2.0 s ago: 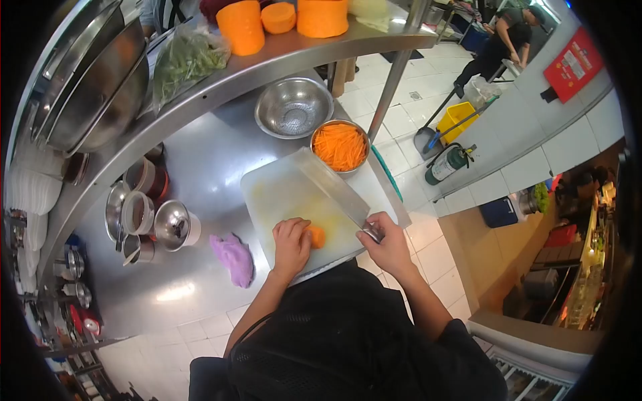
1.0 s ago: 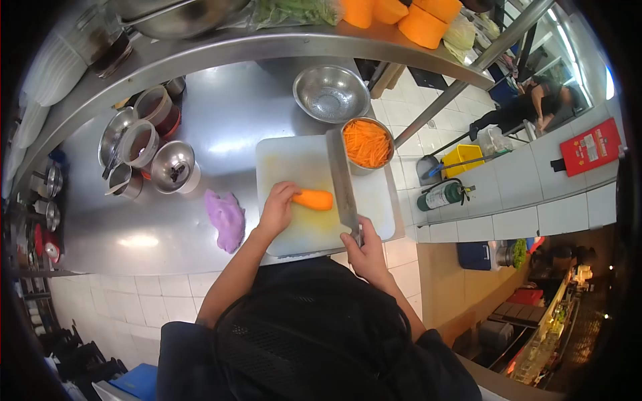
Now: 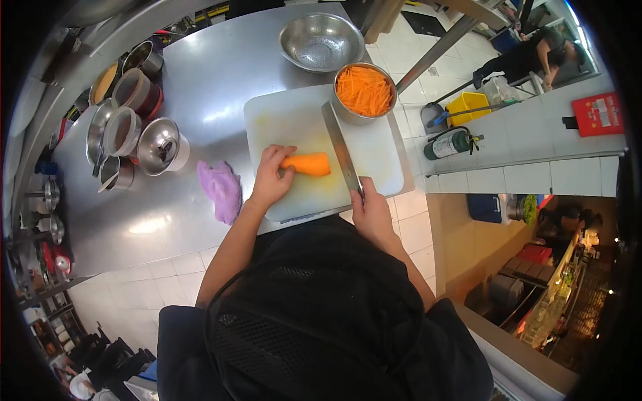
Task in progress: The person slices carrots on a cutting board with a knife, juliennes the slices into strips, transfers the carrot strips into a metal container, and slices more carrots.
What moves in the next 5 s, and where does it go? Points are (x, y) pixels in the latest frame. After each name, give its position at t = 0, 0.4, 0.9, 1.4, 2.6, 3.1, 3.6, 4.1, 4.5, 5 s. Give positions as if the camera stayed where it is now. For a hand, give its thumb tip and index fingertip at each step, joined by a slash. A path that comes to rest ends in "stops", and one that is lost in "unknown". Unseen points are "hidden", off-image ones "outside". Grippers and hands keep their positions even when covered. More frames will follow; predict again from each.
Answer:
steel cleaver: (342, 150) (339, 156) (320, 164) (311, 171) (312, 178) (307, 171) (314, 181) (316, 173) stops
peeled tapered carrot: (307, 164) (308, 184) (307, 177) (309, 176) (308, 176) (309, 175) (304, 179) stops
left hand: (291, 167)/(293, 155) (287, 185)/(295, 175) (296, 181)/(297, 172) (297, 181)/(298, 172) (294, 181)/(298, 170) (292, 180)/(299, 169) (313, 122)/(319, 106) (334, 107)/(346, 89) (329, 124)/(338, 110) (327, 131)/(339, 124)
right hand: (353, 190)/(357, 180) (350, 195)/(355, 183) (340, 206)/(343, 195) (332, 214)/(334, 201) (334, 225)/(337, 217) (333, 219)/(334, 206) (332, 220)/(334, 201) (330, 211)/(333, 202) (330, 208)/(333, 198) (332, 203)/(333, 194)

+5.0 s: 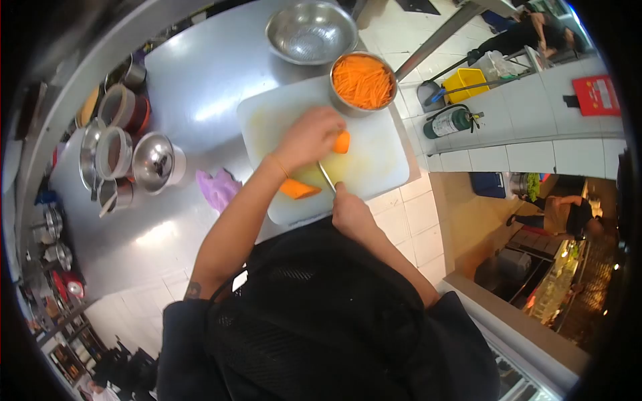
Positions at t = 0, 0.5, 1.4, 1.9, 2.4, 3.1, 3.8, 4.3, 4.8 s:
steel cleaver: (324, 173) (322, 169) (312, 162) (319, 161) (330, 158) (336, 159) (330, 160) (320, 186) (321, 192)
peeled tapered carrot: (298, 188) (298, 188) (298, 188) (303, 192) (307, 176) (312, 181) (315, 186) stops
thick carrot chunk: (341, 142) (364, 124) outside outside hidden hidden hidden hidden hidden
left hand: (328, 129)/(339, 121) (391, 141)/(404, 122) unknown
right hand: (339, 201)/(339, 192) (339, 195)/(340, 189) (338, 203)/(337, 192) (338, 192)/(341, 182) (349, 195)/(351, 180) (349, 196)/(357, 186) (352, 199)/(356, 196) (366, 228)/(366, 221) (362, 234)/(361, 224)

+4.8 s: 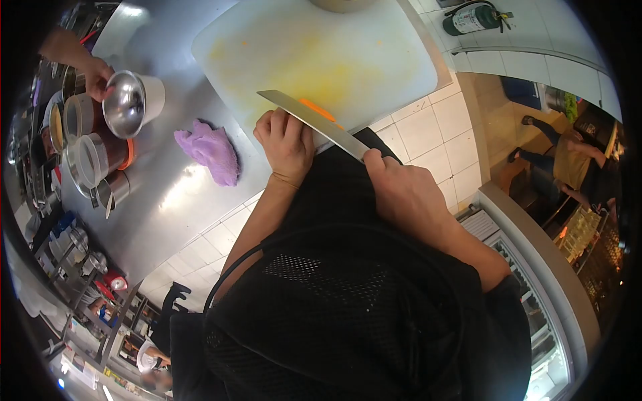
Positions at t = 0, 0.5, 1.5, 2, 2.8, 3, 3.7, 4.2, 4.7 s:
steel cleaver: (316, 121) (298, 101) (311, 116) (299, 106) (313, 120) (306, 112) (308, 121) (298, 100) (303, 124)
right hand: (382, 173)/(379, 158) (366, 152)/(362, 141) (385, 165)/(378, 148) (363, 149)/(357, 137) (385, 171)/(377, 154) (370, 161)/(365, 147) (383, 175)/(373, 156) (355, 135)/(352, 122) (382, 174)/(374, 157)

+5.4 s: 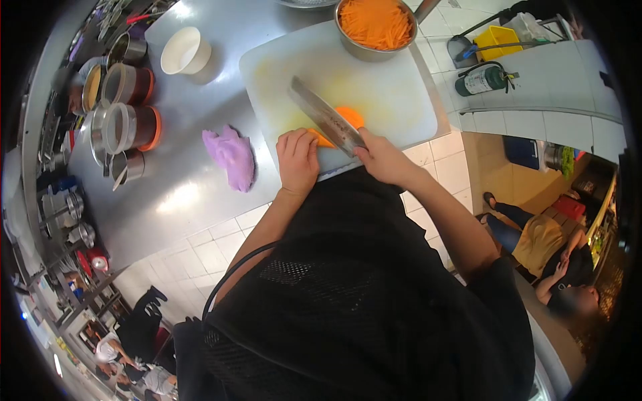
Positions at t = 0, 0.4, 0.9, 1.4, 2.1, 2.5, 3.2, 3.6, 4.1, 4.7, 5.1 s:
steel cleaver: (327, 118) (325, 143) (313, 123) (304, 124) (303, 123) (302, 127) (301, 126) (310, 141) (305, 130) (308, 124) (301, 135)
peeled tapered carrot: (320, 139) (319, 140) (316, 138) (315, 139) (314, 139) (309, 137) stops
left hand: (316, 138)/(315, 131) (311, 140)/(312, 135) (309, 139)/(311, 132) (306, 138)/(307, 131) (307, 139)/(308, 133) (307, 139)/(306, 134) (306, 138)/(305, 132) (304, 140)/(303, 134) stops
right hand: (361, 146)/(357, 136) (381, 188)/(380, 177) (360, 152)/(354, 142) (350, 151)/(348, 142) (343, 158)/(346, 146) (336, 158)/(339, 146) (343, 165)/(344, 155) (363, 184)/(360, 172) (356, 163)/(352, 153) (349, 151)/(349, 146) (348, 170)/(346, 162)

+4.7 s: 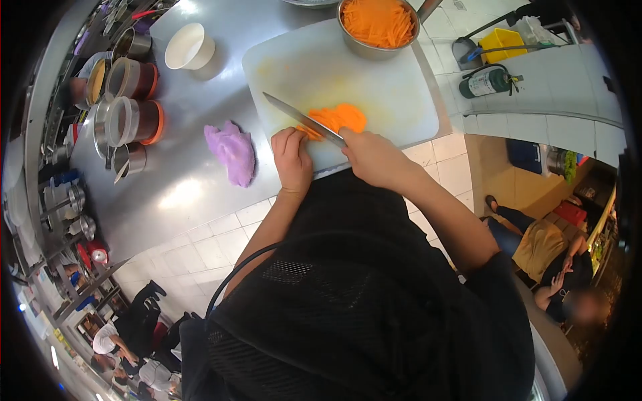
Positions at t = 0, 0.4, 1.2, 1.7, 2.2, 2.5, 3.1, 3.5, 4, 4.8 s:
steel cleaver: (308, 120) (301, 131) (291, 124) (292, 115) (304, 134) (291, 126) (298, 123) (293, 125) (294, 119) (285, 111)
peeled tapered carrot: (309, 133) (305, 134) (305, 133) (305, 132) (303, 133) (303, 133) (303, 133) hidden hidden (219, 88)
left hand: (302, 139)/(303, 133) (301, 139)/(302, 132) (301, 137)/(303, 133) (298, 134)/(299, 130) (295, 138)/(299, 131) (293, 140)/(300, 131) (296, 137)/(300, 132) (295, 137)/(299, 131) (303, 140)/(304, 130) (226, 78)/(229, 75)
right hand: (349, 148)/(349, 143) (347, 167)/(345, 159) (332, 155)/(333, 150) (325, 140)/(330, 137) (357, 165)/(355, 157) (332, 152)/(329, 146) (339, 151)/(345, 148) (331, 151)/(337, 149) (314, 140)/(317, 137) (314, 140)/(318, 129)

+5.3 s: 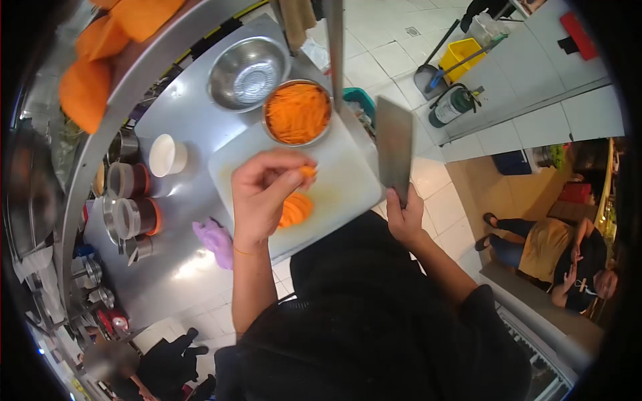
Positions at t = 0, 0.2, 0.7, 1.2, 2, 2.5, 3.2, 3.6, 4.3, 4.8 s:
steel cleaver: (394, 150) (443, 139) (403, 161) (322, 187) (292, 176) stops
peeled tapered carrot: (307, 172) (386, 110) hidden hidden hidden hidden hidden hidden hidden hidden
pile of carrot slices: (294, 210) (294, 210) (294, 210) (291, 210) (285, 212) (291, 210) (300, 205) (306, 192) (303, 186) (293, 205)
left hand: (296, 170)/(300, 161) (363, 110)/(369, 105) (264, 215)/(254, 201) (296, 223)/(278, 199) (273, 227)/(261, 204) (294, 229)/(272, 200) (303, 217)/(292, 201) (306, 214)/(291, 199) (299, 205)/(286, 189) (297, 216)/(282, 197)
right hand: (389, 188)/(390, 186) (425, 177)/(423, 177) (396, 201)/(396, 193) (349, 213)/(353, 209) (303, 212)/(296, 200) (307, 202)/(297, 188) (314, 208)/(302, 187) (323, 195)/(303, 184) (303, 191)/(285, 177) (300, 201)/(287, 189)

